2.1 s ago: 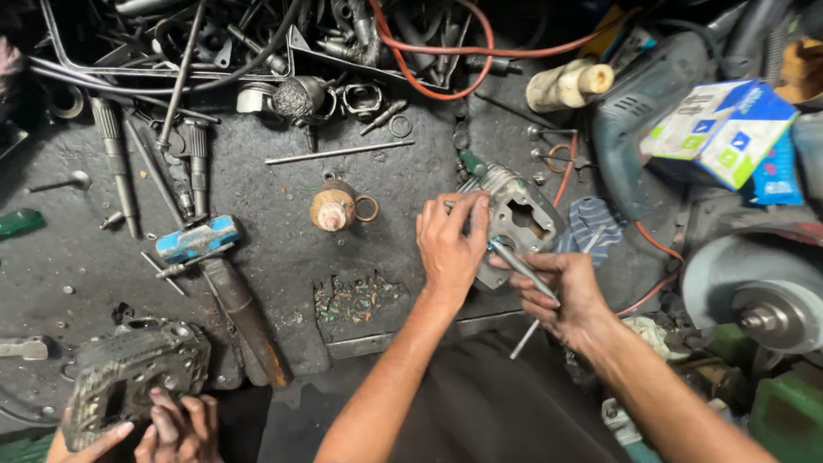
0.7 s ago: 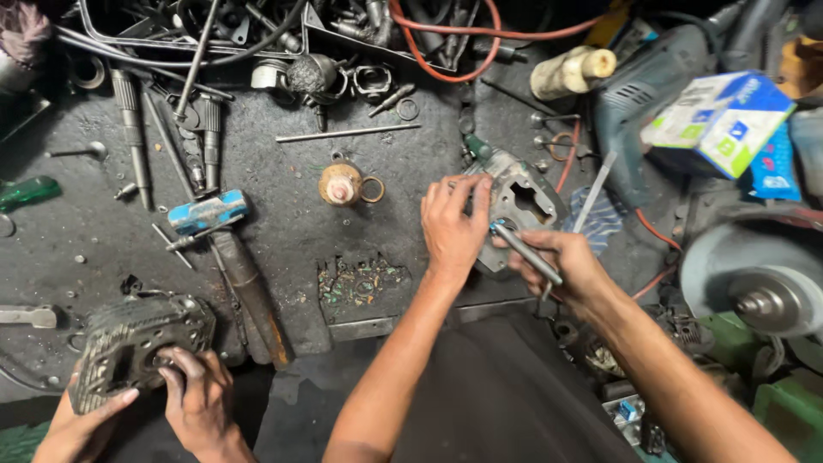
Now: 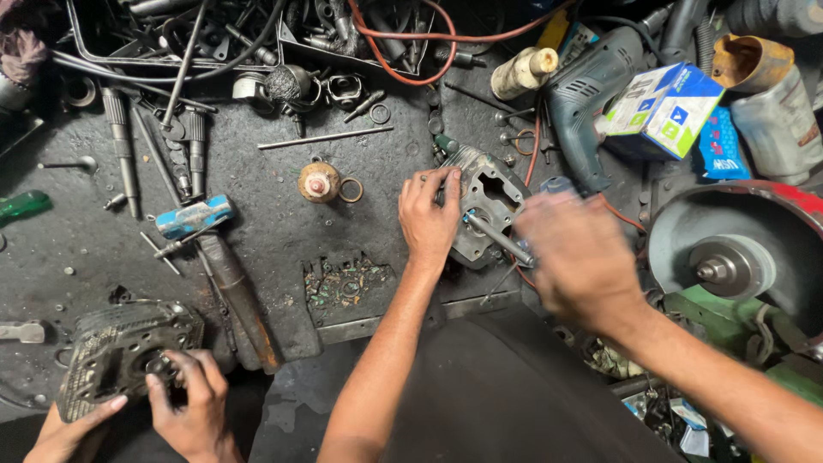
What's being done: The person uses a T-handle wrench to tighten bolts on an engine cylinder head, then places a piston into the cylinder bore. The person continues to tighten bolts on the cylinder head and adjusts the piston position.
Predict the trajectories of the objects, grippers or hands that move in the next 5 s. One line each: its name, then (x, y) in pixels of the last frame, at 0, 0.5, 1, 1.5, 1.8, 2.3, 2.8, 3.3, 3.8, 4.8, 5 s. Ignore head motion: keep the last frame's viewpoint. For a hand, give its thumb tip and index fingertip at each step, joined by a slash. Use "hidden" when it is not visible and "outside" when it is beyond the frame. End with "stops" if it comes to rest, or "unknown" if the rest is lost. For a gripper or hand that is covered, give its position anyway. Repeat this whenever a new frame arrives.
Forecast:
grey finned engine cylinder head: (481, 206) (491, 202) (481, 204) (489, 202) (487, 202) (485, 203) (488, 203) (485, 202) (488, 202) (478, 230) (480, 235)
steel T-handle wrench: (499, 239) (499, 248) (500, 241) (493, 247) (505, 246) (485, 242) (503, 251) (485, 239) (512, 253) (484, 265) (490, 274)
left hand: (457, 175)/(453, 172) (467, 190)/(463, 186) (458, 182)/(454, 180) (463, 190)/(459, 187) (461, 181)/(455, 178) (457, 179)/(451, 179) (462, 188)/(455, 186) (455, 180)/(447, 182) (463, 187)/(457, 187) (465, 219)/(453, 219) (470, 226)/(459, 227)
right hand: (540, 259)/(533, 212) (499, 276)/(502, 248) (544, 272)/(534, 209) (500, 275)/(506, 241) (504, 236)/(494, 225) (498, 266)/(495, 229) (502, 254)/(482, 245) (498, 265)/(494, 232) (508, 235)/(479, 247) (502, 299)/(489, 253) (494, 297)/(489, 265)

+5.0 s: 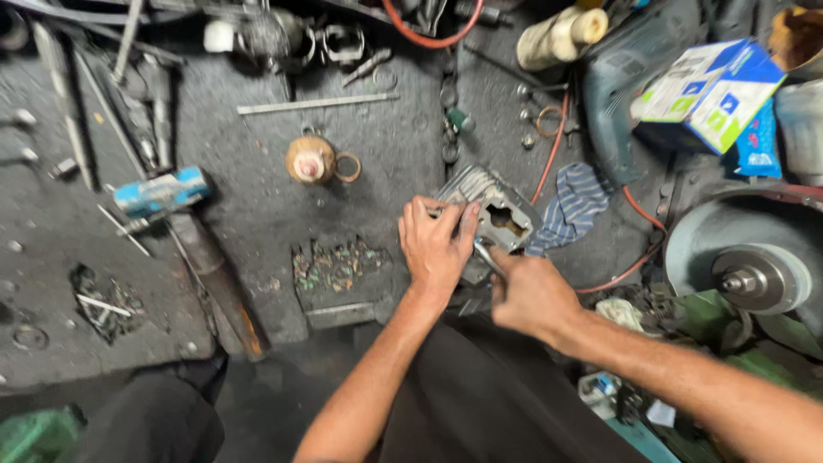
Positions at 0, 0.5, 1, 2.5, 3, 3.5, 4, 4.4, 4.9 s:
grey finned engine cylinder head: (486, 221) (490, 242) (481, 233) (486, 239) (478, 233) (486, 237) stops
steel T-handle wrench: (491, 261) (494, 285) (484, 267) (489, 274) (485, 268) (478, 263) (490, 281) (477, 262) (492, 280)
right hand: (493, 286)/(491, 251) (489, 282)/(478, 263) (505, 271)/(500, 238) (496, 258)/(466, 256) (510, 277)/(522, 245) (482, 293)/(484, 259) (501, 289)/(493, 257) (488, 293)/(485, 256) (488, 283)/(473, 267)

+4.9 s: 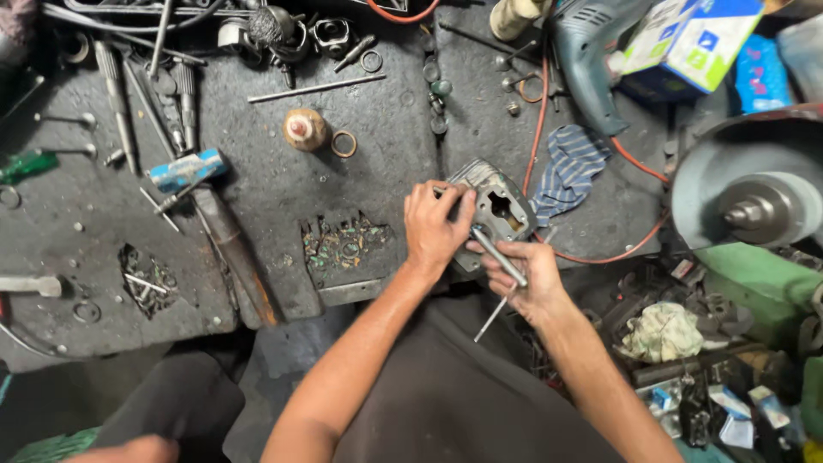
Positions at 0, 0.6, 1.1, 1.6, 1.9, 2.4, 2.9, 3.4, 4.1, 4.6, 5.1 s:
grey finned engine cylinder head: (486, 213) (487, 215) (484, 214) (486, 214) (487, 218) (485, 213) (487, 218) (481, 212) (488, 215) (477, 208) (466, 203)
steel T-handle wrench: (500, 257) (488, 249) (498, 259) (487, 247) (501, 263) (495, 254) (487, 255) (496, 255) (501, 264) (590, 333) (636, 205)
left hand: (471, 195)/(465, 191) (473, 198)/(465, 196) (471, 192)/(464, 188) (470, 197)/(462, 195) (475, 204)/(469, 200) (467, 189)/(459, 188) (470, 204)/(464, 203) (465, 186)/(458, 185) (472, 202)/(463, 202) (458, 175)/(450, 174) (456, 165)/(443, 160)
right hand: (495, 259)/(481, 247) (500, 275)/(501, 248) (523, 253)/(521, 224) (497, 279)/(495, 243) (492, 273)/(482, 260) (523, 292)/(498, 240) (490, 287)/(489, 272) (518, 284)/(506, 233) (508, 251)/(472, 261) (606, 342)/(589, 351) (598, 223)/(610, 206)

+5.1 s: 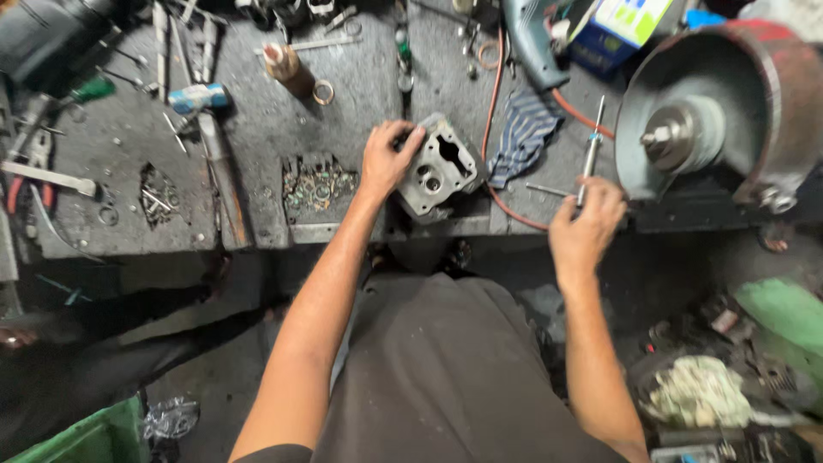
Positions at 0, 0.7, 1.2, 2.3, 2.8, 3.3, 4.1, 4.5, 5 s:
grey finned engine cylinder head: (437, 167) (437, 174) (445, 179) (439, 180) (426, 158) (412, 154) (434, 155) (430, 160) (427, 138)
small steel engine valve: (478, 51) (478, 51) (478, 51) (478, 51) (478, 51) (493, 57) (528, 104) (446, 147) hidden
left hand: (427, 127)/(418, 125) (424, 132)/(417, 128) (435, 151)/(431, 149) (426, 145)/(422, 143) (396, 134)/(392, 139) (438, 117)/(446, 112) (430, 178)/(437, 183) (426, 203)/(435, 211) (440, 190)/(451, 200)
right hand: (570, 202)/(580, 183) (479, 163)/(471, 134) (512, 194)/(480, 176) (479, 185)/(469, 168) (481, 124)/(503, 83) (490, 43)/(498, 45) (525, 117)/(547, 97) (448, 144)/(458, 139) (443, 145)/(447, 111)

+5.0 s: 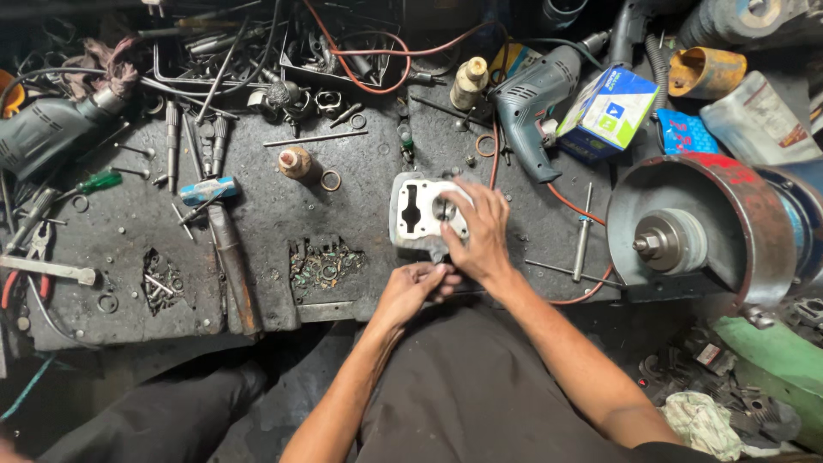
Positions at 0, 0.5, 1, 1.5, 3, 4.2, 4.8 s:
grey finned engine cylinder head: (428, 216) (444, 172) (442, 161) (435, 157) (442, 163) (459, 162) (463, 150)
left hand: (442, 263)/(452, 269) (442, 166)/(420, 149) (426, 164)/(434, 135) (439, 193)/(408, 130) (455, 193)/(424, 132) (471, 197)/(440, 131) (478, 188)/(454, 120)
right hand: (446, 225)/(448, 195) (422, 115)/(429, 133) (425, 116)/(416, 121) (427, 113)/(415, 118) (438, 111)/(430, 116) (452, 103)/(440, 102) (473, 103)/(461, 100)

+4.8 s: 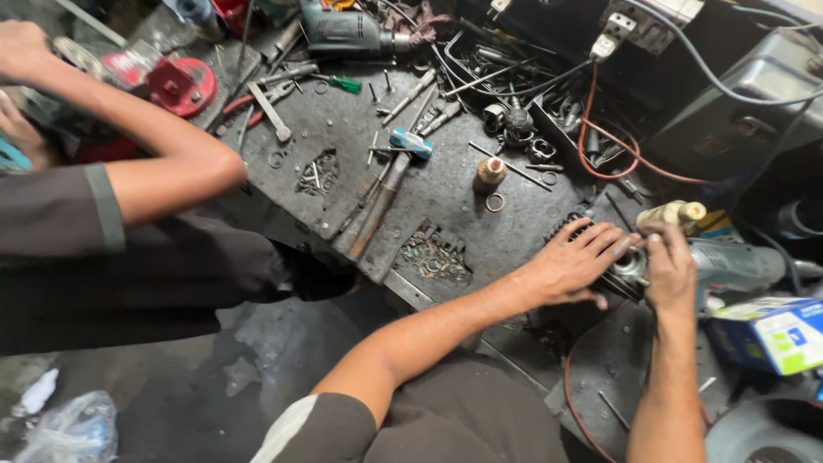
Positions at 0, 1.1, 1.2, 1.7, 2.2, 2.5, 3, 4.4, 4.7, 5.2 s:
grey finned engine cylinder head: (615, 261) (616, 262) (618, 260) (617, 257) (619, 262) (600, 260) (596, 255) (534, 283) (528, 283) (516, 277)
small steel engine valve: hidden hidden hidden hidden hidden hidden hidden hidden (781, 302) (623, 366)
left hand: (601, 299)/(634, 233) (601, 286)/(644, 234) (599, 286)/(641, 233) (606, 296)/(641, 233) (591, 289)/(637, 231) (581, 291)/(616, 232) (584, 286)/(611, 221) (515, 298)/(511, 287) (512, 290)/(500, 275) (504, 245)/(514, 229)
right hand: (654, 233)/(643, 224) (655, 234)/(644, 222) (657, 235)/(647, 220) (655, 231)/(640, 220) (651, 227)/(640, 215) (638, 227)/(634, 208) (636, 228)/(628, 210) (599, 276)/(610, 257) (774, 299)/(779, 292) (617, 365)/(624, 356)

